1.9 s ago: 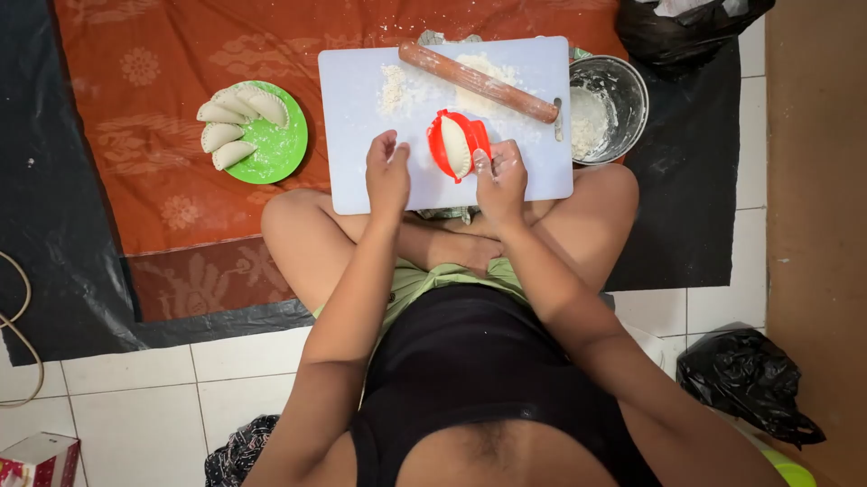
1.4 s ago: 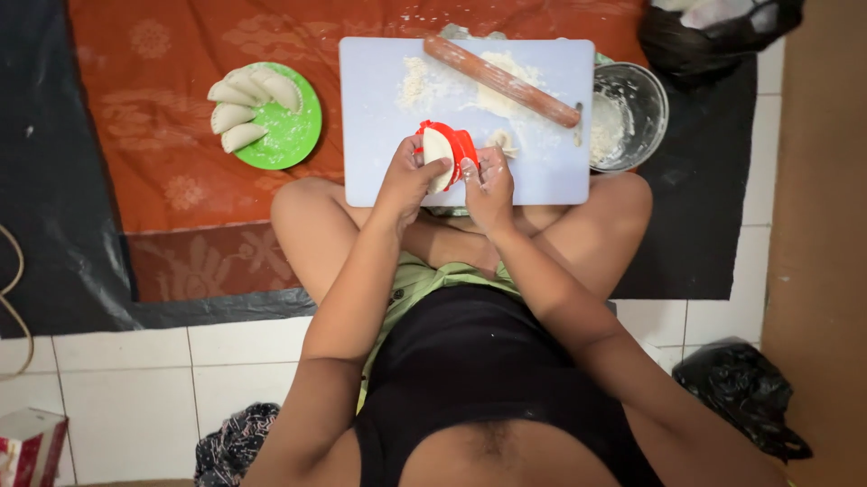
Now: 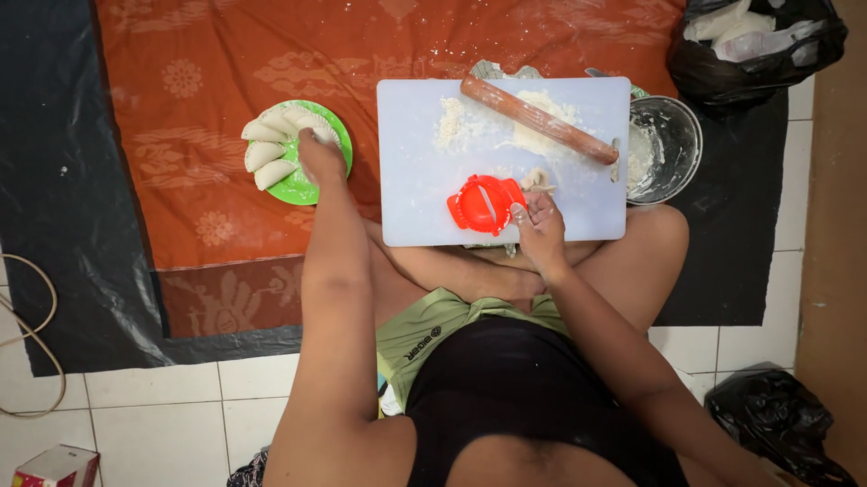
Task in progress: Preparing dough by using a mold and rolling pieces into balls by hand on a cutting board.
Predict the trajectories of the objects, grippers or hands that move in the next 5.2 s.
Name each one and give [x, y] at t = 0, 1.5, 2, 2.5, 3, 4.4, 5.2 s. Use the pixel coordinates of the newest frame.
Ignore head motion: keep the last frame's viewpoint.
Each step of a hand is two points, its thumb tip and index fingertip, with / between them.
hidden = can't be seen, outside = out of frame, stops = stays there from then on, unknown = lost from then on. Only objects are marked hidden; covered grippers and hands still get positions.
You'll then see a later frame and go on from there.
red dumpling mold: [485, 204] [495, 90] stops
white crimped dumpling: [320, 130] [399, 122] stops
left hand: [329, 139]/[312, 131] [473, 168]/[471, 149] [504, 199]/[505, 166] [499, 197]/[501, 166] [499, 200]/[502, 168] [502, 203]/[503, 176] [505, 203]/[506, 176]
right hand: [511, 204]/[515, 201] [514, 178]/[515, 163] [564, 162]/[601, 131] [581, 156]/[599, 126] [584, 160]/[600, 135] [596, 179]/[610, 150] [604, 162]/[603, 143]

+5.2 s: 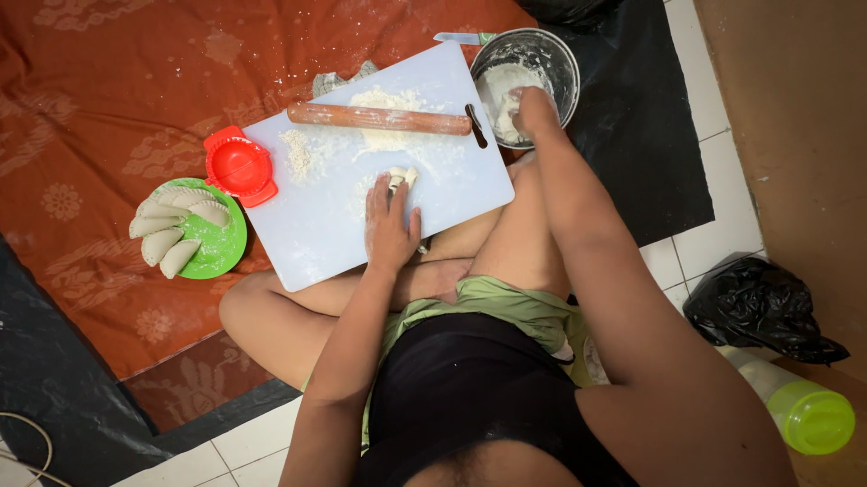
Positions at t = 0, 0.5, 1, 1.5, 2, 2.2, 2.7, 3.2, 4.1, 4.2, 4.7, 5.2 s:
ball of dough: hidden hidden hidden hidden hidden hidden [530, 93] [519, 101] [538, 99] [537, 106] [537, 101] [547, 114]
right hand: [519, 117]/[511, 99] [525, 109]/[519, 98] [535, 113]/[533, 115] [538, 113]/[526, 99] [518, 117]/[517, 108] [529, 114]/[517, 102] [533, 112]/[523, 98] [514, 108]/[524, 93] [551, 79]/[546, 74] [547, 78]/[541, 82] [555, 81]/[546, 71] [556, 80]/[552, 87]

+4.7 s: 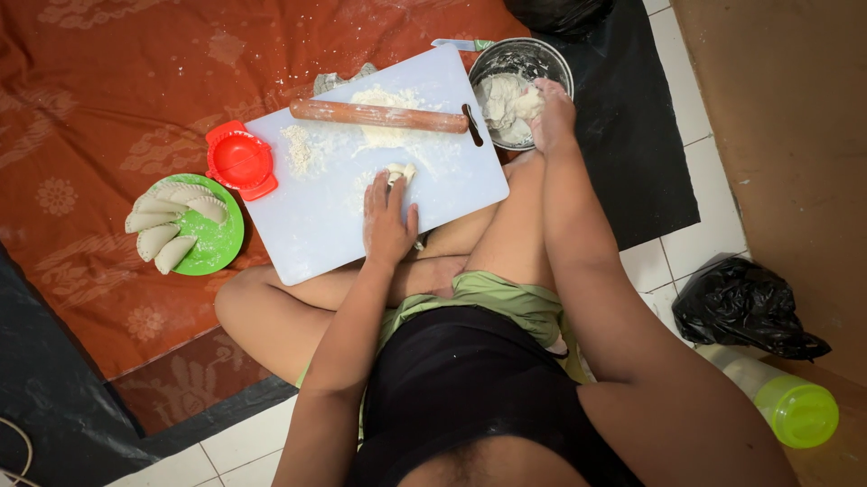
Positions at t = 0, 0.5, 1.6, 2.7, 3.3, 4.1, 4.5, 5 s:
dough trimmings: [401, 173] [401, 173] hidden [417, 166] [420, 172] [422, 174] [422, 174] [423, 155]
ball of dough: [528, 104] [538, 117] [381, 216] [358, 210] [362, 213] [364, 208] [370, 204] [375, 205]
left hand: [413, 206]/[401, 179] [405, 206]/[389, 174] [330, 173]/[361, 169] [335, 181]/[356, 185] [353, 192]/[357, 167] [344, 182]/[358, 162] [342, 180]/[363, 183] [341, 173]/[371, 185]
right hand: [545, 86]/[537, 76] [547, 83]/[543, 91] [381, 205]/[362, 190] [424, 173]/[421, 155] [442, 168]/[433, 167] [379, 212]/[366, 203] [403, 215]/[390, 205] [417, 170]/[413, 154]

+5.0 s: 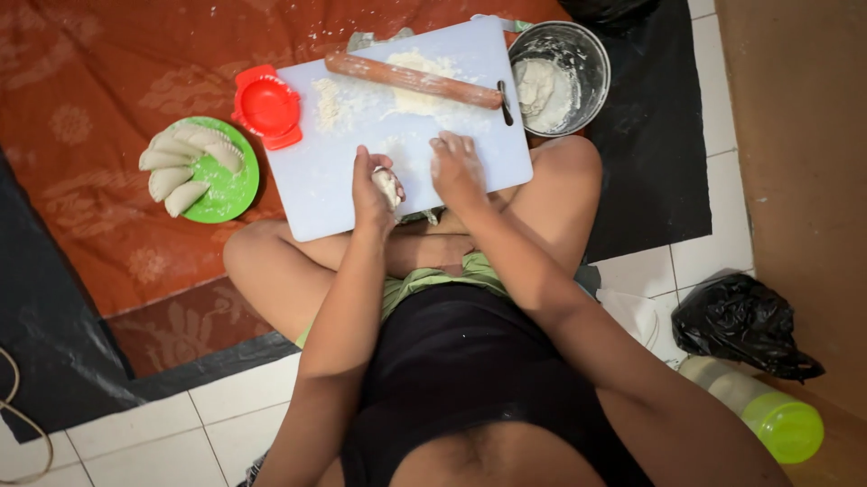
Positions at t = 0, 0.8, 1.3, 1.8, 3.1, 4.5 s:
ball of dough: [387, 187] [377, 195] [432, 172] [446, 166] [413, 172] [356, 165]
left hand: [357, 149]/[386, 166] [359, 155]/[379, 177] [356, 150]/[378, 157] [386, 167]/[407, 163] [394, 167]/[404, 146] [368, 136]/[378, 165]
right hand: [433, 158]/[431, 141] [561, 77]/[564, 61] [425, 167]/[410, 158] [430, 156]/[436, 158] [425, 161]/[421, 143] [421, 163]/[396, 157]

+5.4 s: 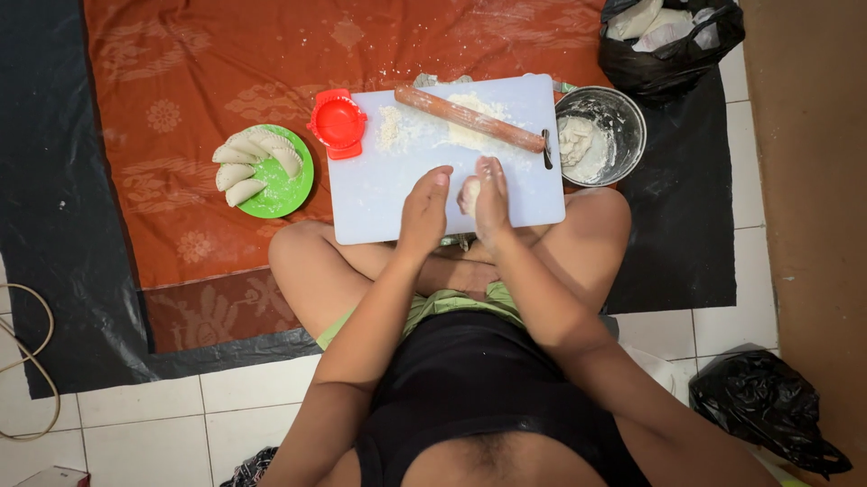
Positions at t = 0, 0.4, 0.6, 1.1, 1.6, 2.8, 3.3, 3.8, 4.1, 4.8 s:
ball of dough: [471, 195] [411, 181] [431, 189] [480, 183] [408, 185] [419, 198] [469, 187] [458, 196] [404, 191] [472, 193]
left hand: [440, 177]/[450, 168] [417, 154]/[426, 180] [413, 157]/[434, 175] [423, 172]/[443, 175] [419, 164]/[421, 177] [402, 164]/[426, 181] [418, 156]/[435, 149] [455, 187]/[463, 173] [423, 174]/[432, 160] [431, 177]/[438, 163]
right hand: [486, 157]/[476, 162] [474, 178]/[456, 166] [457, 215]/[434, 179] [460, 171]/[482, 169] [462, 193]/[438, 179] [478, 195]/[445, 195] [465, 167]/[460, 183] [479, 173]/[463, 181] [477, 182]/[467, 191] [461, 179]/[459, 197]

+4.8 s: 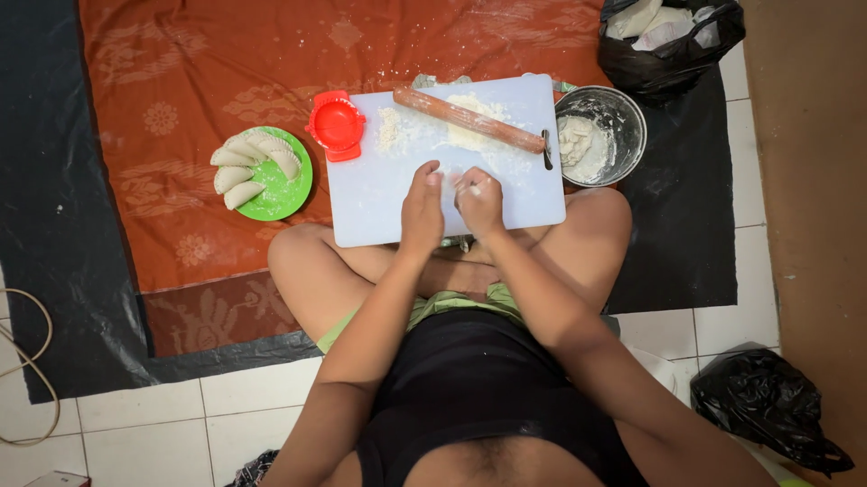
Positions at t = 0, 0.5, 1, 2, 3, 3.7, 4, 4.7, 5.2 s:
ball of dough: [473, 191] [408, 187] [464, 190] [442, 199] [412, 185] [487, 187] [474, 184] [436, 195] [479, 189]
left hand: [431, 176]/[438, 162] [397, 162]/[418, 172] [398, 157]/[428, 163] [423, 158]/[438, 172] [425, 160]/[432, 187] [445, 166]/[462, 161] [450, 182]/[452, 159] [419, 164]/[435, 180] [437, 174]/[442, 166]
right hand: [461, 177]/[460, 195] [462, 183]/[444, 175] [447, 182]/[448, 183] [461, 202]/[435, 179] [494, 186]/[454, 174] [461, 178]/[482, 180] [503, 151]/[474, 157] [462, 201]/[430, 175] [445, 182]/[468, 193]

